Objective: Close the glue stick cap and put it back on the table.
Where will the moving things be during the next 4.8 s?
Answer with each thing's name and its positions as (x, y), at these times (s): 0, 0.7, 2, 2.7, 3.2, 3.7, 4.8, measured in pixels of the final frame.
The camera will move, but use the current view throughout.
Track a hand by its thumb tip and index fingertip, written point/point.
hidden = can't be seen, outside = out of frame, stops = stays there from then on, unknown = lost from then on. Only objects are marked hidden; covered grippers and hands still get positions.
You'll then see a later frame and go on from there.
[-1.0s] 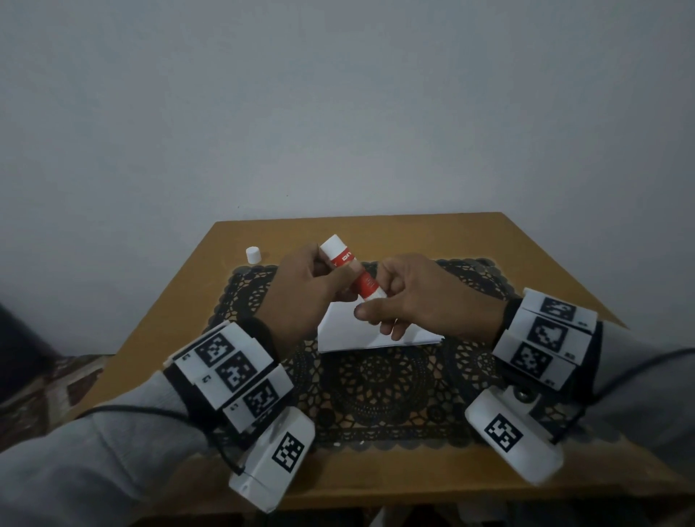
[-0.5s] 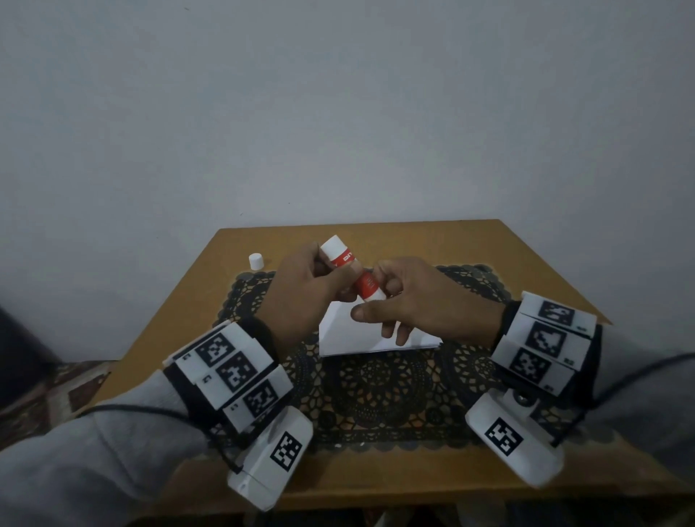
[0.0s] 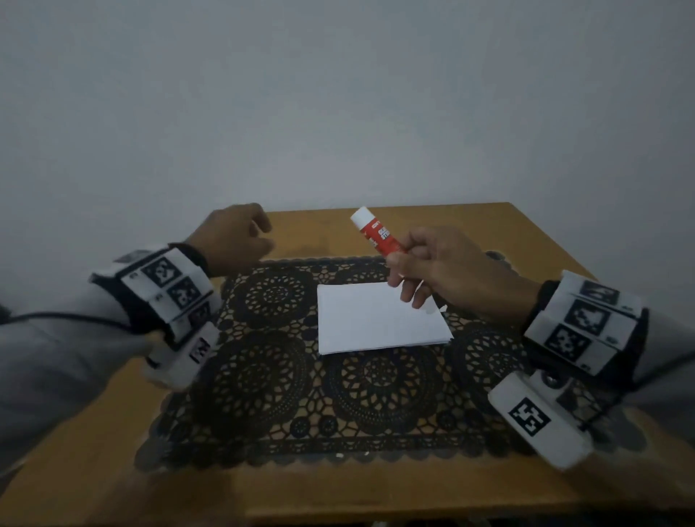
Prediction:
red and white glue stick: (380, 237) (373, 247) (383, 239) (383, 232) (396, 236) (391, 244) (390, 248)
small white glue cap: (268, 240) (288, 229) (342, 226) (341, 217) (354, 230) (349, 244) (393, 221)
left hand: (274, 239)/(270, 228) (292, 224)/(293, 229) (347, 213)/(339, 243) (346, 227)/(342, 221) (360, 199)/(334, 257) (364, 208)/(346, 265) (326, 262)/(327, 262)
right hand: (387, 255)/(389, 260) (382, 256)/(383, 264) (392, 245)/(391, 254) (394, 236)/(390, 250) (401, 238)/(392, 241) (396, 249)/(391, 241) (381, 257)/(390, 242)

